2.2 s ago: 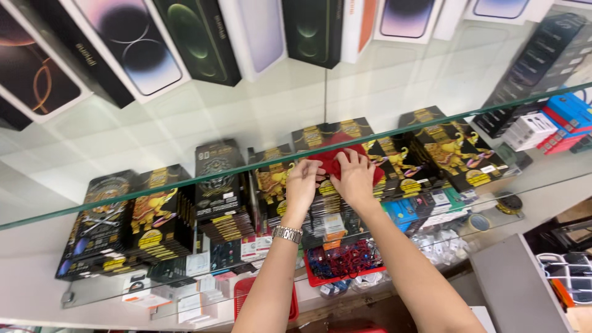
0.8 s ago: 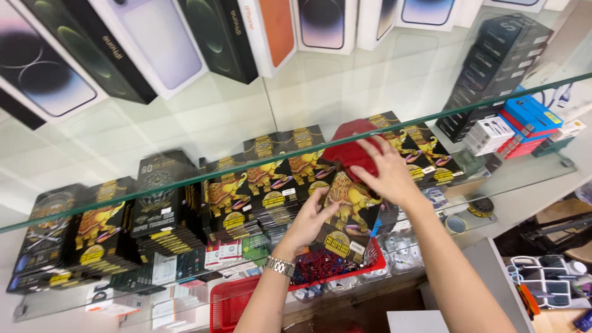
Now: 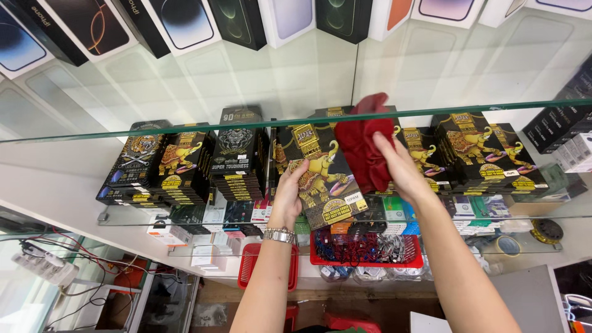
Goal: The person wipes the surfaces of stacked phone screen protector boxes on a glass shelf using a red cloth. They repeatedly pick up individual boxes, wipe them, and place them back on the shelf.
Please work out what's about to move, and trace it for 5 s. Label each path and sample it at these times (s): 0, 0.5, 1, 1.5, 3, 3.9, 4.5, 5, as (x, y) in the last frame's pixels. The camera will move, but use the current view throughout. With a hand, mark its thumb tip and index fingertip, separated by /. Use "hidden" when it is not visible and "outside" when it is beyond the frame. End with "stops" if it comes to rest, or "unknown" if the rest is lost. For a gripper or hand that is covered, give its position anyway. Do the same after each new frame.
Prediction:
red cloth: (365, 143) (362, 170) (349, 174) (345, 136) (357, 147) stops
black and gold elephant screen protector box: (319, 176) (325, 171) (308, 149) (298, 167) (183, 175) (180, 169) (183, 168) (188, 168)
left hand: (305, 160)/(312, 155) (316, 159)/(301, 152) (297, 147)/(295, 142) (279, 151)/(283, 152) (186, 179)/(190, 162) (190, 178)/(194, 165) (178, 156)/(173, 143) (212, 140)/(217, 137)
right hand: (380, 138)/(373, 131) (365, 159)/(342, 160) (334, 184)/(368, 159) (330, 142)/(346, 125) (183, 191)/(203, 181) (187, 199)/(186, 178) (187, 203)/(192, 194) (275, 160)/(278, 159)

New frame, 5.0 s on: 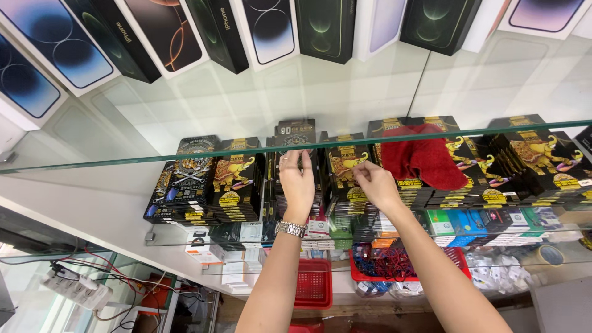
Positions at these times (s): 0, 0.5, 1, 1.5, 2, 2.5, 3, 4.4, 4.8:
red cloth: (421, 157) (421, 157) (421, 157) (422, 153) (390, 158) (407, 127) (429, 170) (443, 143) (450, 155)
black and gold elephant screen protector box: (323, 174) (329, 169) (374, 151) (390, 173) (415, 194) (420, 192) (412, 179) (382, 176) (370, 174)
left hand: (305, 152)/(307, 148) (318, 162)/(320, 159) (350, 150)/(326, 145) (353, 158)/(373, 162) (379, 166)/(385, 163) (405, 177)/(403, 181) (401, 166)/(366, 164) (365, 167)/(365, 172) (344, 171)/(346, 172)
right hand: (355, 171)/(356, 170) (326, 184)/(337, 177) (404, 164)/(396, 163) (448, 158)/(456, 146) (408, 201)/(398, 169) (419, 168)/(425, 142) (447, 155)/(423, 162) (446, 156)/(443, 148) (394, 197)/(388, 195)

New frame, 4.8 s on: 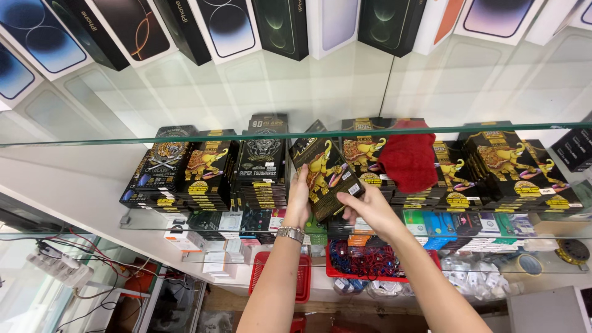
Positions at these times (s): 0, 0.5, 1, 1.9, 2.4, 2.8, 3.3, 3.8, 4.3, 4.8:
black and gold elephant screen protector box: (325, 171) (293, 171) stops
tall stack of elephant screen protector boxes: (316, 165) (316, 165) (316, 165) (318, 171) (324, 188) (320, 202) (327, 211) (332, 195) (406, 174) (517, 166)
left hand: (303, 168)/(308, 168) (266, 164)/(267, 156) (277, 170)/(275, 154) (307, 219)/(295, 209) (293, 215)/(300, 230) (303, 197)/(302, 213) (298, 191)/(306, 209) (297, 169)/(298, 184) (372, 145)/(367, 169) (497, 167)/(459, 169)
right hand: (338, 194)/(338, 192) (282, 194)/(292, 174) (283, 203)/(294, 175) (339, 220)/(342, 209) (357, 221)/(351, 223) (334, 202)/(337, 214) (339, 212)/(349, 208) (351, 193)/(344, 202) (437, 176)/(423, 188) (545, 174)/(526, 177)

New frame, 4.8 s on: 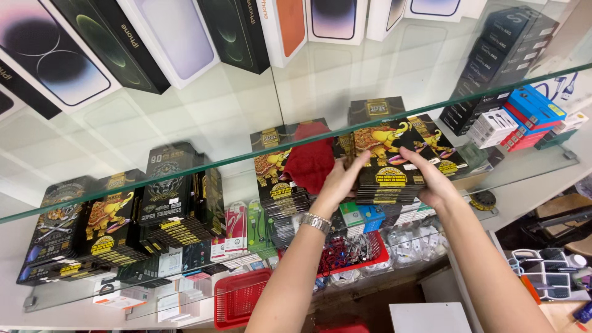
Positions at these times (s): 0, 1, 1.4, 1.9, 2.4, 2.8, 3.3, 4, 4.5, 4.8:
red cloth: (310, 159) (310, 159) (304, 157) (295, 153) (285, 156) (300, 199) (345, 189) (237, 193) (234, 179) (233, 181)
tall stack of elephant screen protector boxes: (386, 148) (409, 136) stops
small bunch of elephant screen protector boxes: hidden hidden (312, 158) (243, 201) (261, 214) (232, 182) (279, 159) (280, 165) stops
left hand: (364, 156)/(347, 161) (408, 138)/(382, 135) (291, 151)/(297, 142) (209, 195)/(236, 185) (242, 205)/(251, 194) (214, 179)/(219, 171) (276, 157)/(256, 153) (186, 194)/(180, 179) (188, 202)/(186, 197) (190, 203)/(186, 195)
right hand: (405, 151)/(395, 157) (433, 128)/(433, 121) (348, 149)/(342, 139) (292, 160)/(301, 142) (281, 154)/(290, 135) (293, 206)/(290, 184) (342, 197)/(346, 173) (221, 220)/(222, 191) (221, 205)/(222, 181) (213, 199)/(214, 178)

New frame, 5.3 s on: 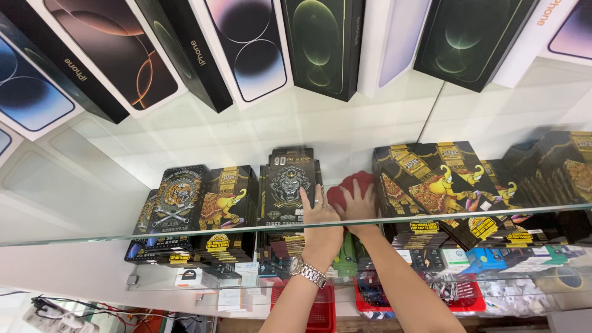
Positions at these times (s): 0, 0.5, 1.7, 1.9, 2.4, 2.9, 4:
red cloth: (352, 191) (353, 201) (457, 212) (436, 224) (420, 194) (386, 203) (416, 220)
small bunch of elephant screen protector boxes: (442, 192) (442, 192) (430, 195) (427, 206) (430, 245) (396, 284) (371, 207)
left hand: (334, 217)/(325, 210) (336, 218)/(328, 208) (423, 213)/(435, 225) (427, 202)/(437, 211) (424, 238)/(414, 224) (397, 245)/(397, 231) (376, 210)/(376, 197)
right hand: (335, 207)/(342, 187) (336, 223)/(343, 202) (468, 241)/(472, 213) (466, 255)/(466, 225) (437, 223)/(445, 188) (404, 226)/(405, 193) (431, 232)/(435, 213)

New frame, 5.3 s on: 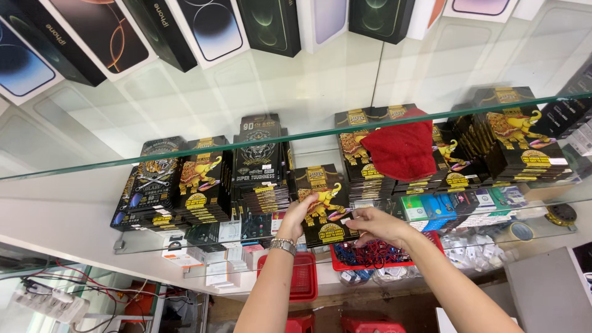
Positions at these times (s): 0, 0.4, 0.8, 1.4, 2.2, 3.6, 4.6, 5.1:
black and gold elephant screen protector box: (289, 165) (289, 165) (297, 170) (299, 171) (293, 179) (308, 168) stops
small bunch of elephant screen protector boxes: (323, 203) (325, 194) (322, 179) (323, 173) (316, 175) (338, 169) (338, 169) hidden
small bunch of elephant screen protector boxes: hidden hidden hidden hidden hidden (521, 126) (457, 128) (355, 154)
left hand: (316, 195)/(318, 197) (321, 213)/(316, 220) (315, 208)/(307, 215) (313, 204)/(301, 207) (315, 210)/(304, 222) (503, 149)/(479, 133) (431, 115)/(434, 117) (337, 142)/(346, 141)
right hand: (348, 221)/(347, 224) (346, 221)/(354, 205) (338, 221)/(327, 203) (316, 216)/(317, 196) (326, 215)/(322, 199) (530, 133)/(561, 129) (489, 135)/(479, 131) (392, 165)/(395, 145)

